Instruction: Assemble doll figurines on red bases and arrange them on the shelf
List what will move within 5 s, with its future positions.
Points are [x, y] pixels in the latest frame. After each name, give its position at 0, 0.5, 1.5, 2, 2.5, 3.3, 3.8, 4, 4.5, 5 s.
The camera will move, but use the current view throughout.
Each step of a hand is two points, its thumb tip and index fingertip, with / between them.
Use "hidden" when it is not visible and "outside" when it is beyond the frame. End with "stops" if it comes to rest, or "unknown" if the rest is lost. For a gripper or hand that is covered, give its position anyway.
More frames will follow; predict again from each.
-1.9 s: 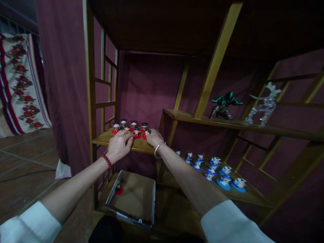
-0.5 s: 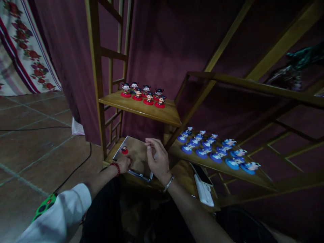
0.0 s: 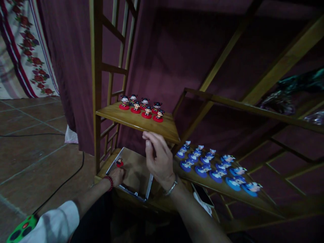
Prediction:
right hand: [149, 145]/[142, 133] [157, 113]/[160, 107] [157, 116]/[155, 110] [159, 117]/[156, 111] [159, 113]/[161, 106] [137, 176]/[131, 172] [136, 186]/[133, 182] [135, 186]/[133, 183] [133, 183]/[130, 180] [131, 178]/[128, 175]

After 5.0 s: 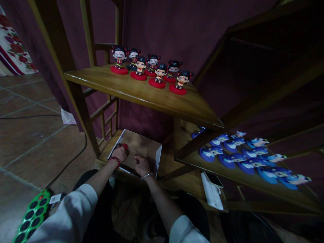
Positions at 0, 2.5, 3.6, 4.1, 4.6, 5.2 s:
small black-haired doll figurine: [120, 146] [136, 155] [146, 155] [146, 154] [143, 156] [140, 156]
round red base: [125, 147] [139, 154] [139, 155] [140, 154] [134, 158] [134, 158]
left hand: [126, 151]/[125, 149] [136, 156]/[136, 156] [137, 155]/[137, 151] [139, 155]/[140, 154] [132, 157]/[135, 156] [132, 157]/[136, 156]
right hand: [137, 162]/[133, 158] [141, 155]/[140, 151] [144, 156]/[146, 152] [145, 155]/[147, 152] [141, 155]/[144, 152] [138, 157]/[139, 153]

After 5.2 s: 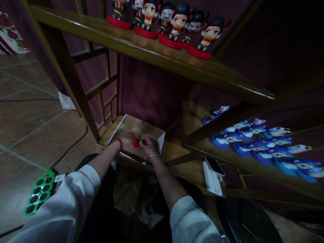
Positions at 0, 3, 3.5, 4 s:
small black-haired doll figurine: [142, 142] [134, 137] stops
right hand: [140, 143]/[141, 140] [138, 143]/[136, 144] stops

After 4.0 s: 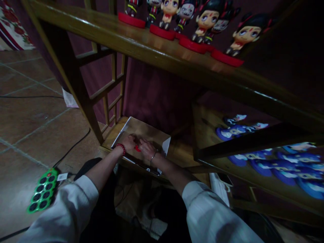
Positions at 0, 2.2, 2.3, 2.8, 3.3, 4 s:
small black-haired doll figurine: [137, 142] [143, 148] [143, 149] [148, 166] [171, 188] hidden
round red base: [137, 148] [140, 154] [141, 156] [145, 177] [166, 215] hidden
left hand: [135, 145]/[137, 145] [142, 152]/[143, 148] [143, 154]/[143, 149] [154, 184]/[151, 168] unknown
right hand: [140, 148]/[138, 148] [143, 150]/[139, 145] [143, 152]/[139, 147] [147, 166]/[141, 156] [169, 195]/[158, 161] unknown

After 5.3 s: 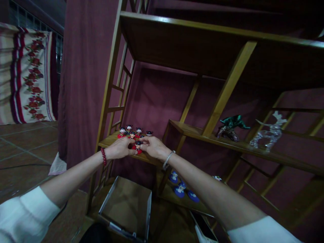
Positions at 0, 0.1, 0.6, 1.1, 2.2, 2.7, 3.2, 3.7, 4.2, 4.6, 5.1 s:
left hand: [138, 152]/[133, 151] [138, 152]/[134, 151] [140, 152]/[137, 144] [139, 152]/[137, 145] [139, 152]/[136, 148] stops
right hand: [140, 147]/[138, 142] [140, 147]/[138, 143] [150, 129]/[148, 124] [149, 132]/[148, 129] [150, 137]/[148, 132] [154, 138]/[152, 134] [154, 138]/[153, 134] [152, 138]/[150, 134] [140, 132]/[137, 127] stops

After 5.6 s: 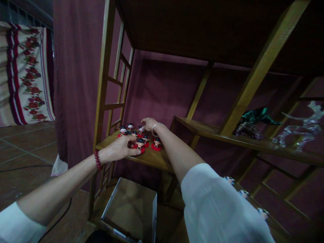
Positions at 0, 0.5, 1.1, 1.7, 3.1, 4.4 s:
small black-haired doll figurine: [140, 143] [146, 121] [147, 118] [149, 128] [149, 133] [149, 133]
round red base: [140, 151] [144, 128] [147, 125] [149, 133] [149, 138] [149, 138]
left hand: [142, 152]/[139, 149] [148, 128]/[145, 121] [152, 128]/[148, 115] [143, 126]/[144, 124] [134, 127]/[135, 123] unknown
right hand: [143, 129]/[140, 123] [151, 115]/[150, 114] [150, 122]/[147, 117] [150, 129]/[148, 124] [151, 137]/[149, 130] [153, 137]/[149, 131]

